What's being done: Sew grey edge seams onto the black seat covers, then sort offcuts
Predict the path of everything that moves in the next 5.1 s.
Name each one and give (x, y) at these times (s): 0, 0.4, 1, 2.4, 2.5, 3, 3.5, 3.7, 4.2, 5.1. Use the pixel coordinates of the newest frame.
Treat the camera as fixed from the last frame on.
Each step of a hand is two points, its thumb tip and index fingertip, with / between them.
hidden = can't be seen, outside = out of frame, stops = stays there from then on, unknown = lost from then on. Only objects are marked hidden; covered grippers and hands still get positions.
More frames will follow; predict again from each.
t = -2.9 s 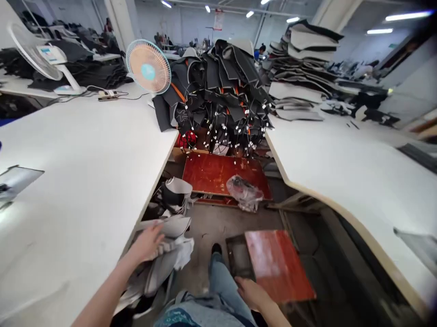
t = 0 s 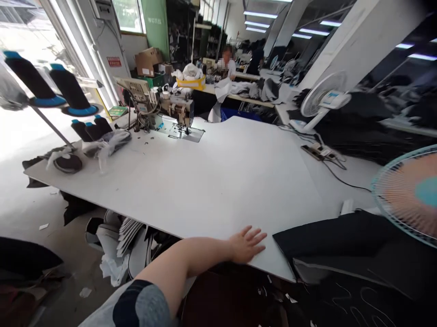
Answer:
small dark zippered handbag: hidden outside (89, 253) (109, 278) (100, 278) (79, 277) (91, 278) (79, 291) (81, 288) (92, 257)
left hand: (253, 261)/(263, 250) outside/(183, 282) (40, 269)/(85, 222) (102, 241)/(109, 244) (96, 244)/(100, 248) (64, 247)/(57, 257) unknown

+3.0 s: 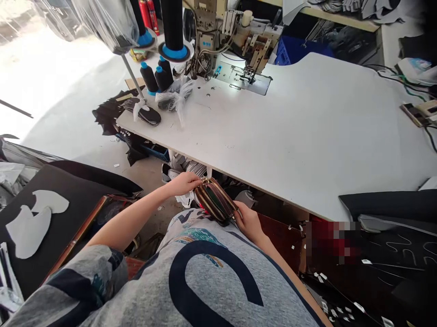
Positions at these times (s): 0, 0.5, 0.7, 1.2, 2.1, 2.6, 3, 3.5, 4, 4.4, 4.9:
small dark zippered handbag: (216, 201) (221, 202) (217, 208) (217, 207) (222, 191) (213, 206) (221, 200) (235, 192) (238, 192) (241, 199) (230, 191)
right hand: (235, 210)/(230, 203) (236, 218)/(231, 213) (237, 221)/(230, 217) (236, 218)/(231, 214) (233, 201)/(229, 200) (233, 206)/(228, 204) (237, 201)/(233, 199) (259, 197)/(254, 196) (255, 191)/(251, 193) (253, 195)/(250, 196) (240, 191)/(239, 190)

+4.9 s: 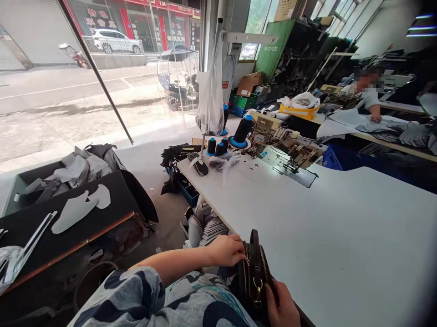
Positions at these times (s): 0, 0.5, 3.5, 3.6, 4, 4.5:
small dark zippered handbag: (254, 277) (246, 273) hidden hidden hidden hidden
bunch of keys with blue tag: hidden hidden hidden (109, 228) (122, 171) (128, 137)
left hand: (245, 260)/(243, 257) (221, 241)/(220, 244) unknown
right hand: (266, 284)/(264, 282) (268, 270)/(264, 266) (170, 212)/(168, 213) (169, 204)/(167, 205) (145, 164)/(143, 170) (125, 134)/(127, 140)

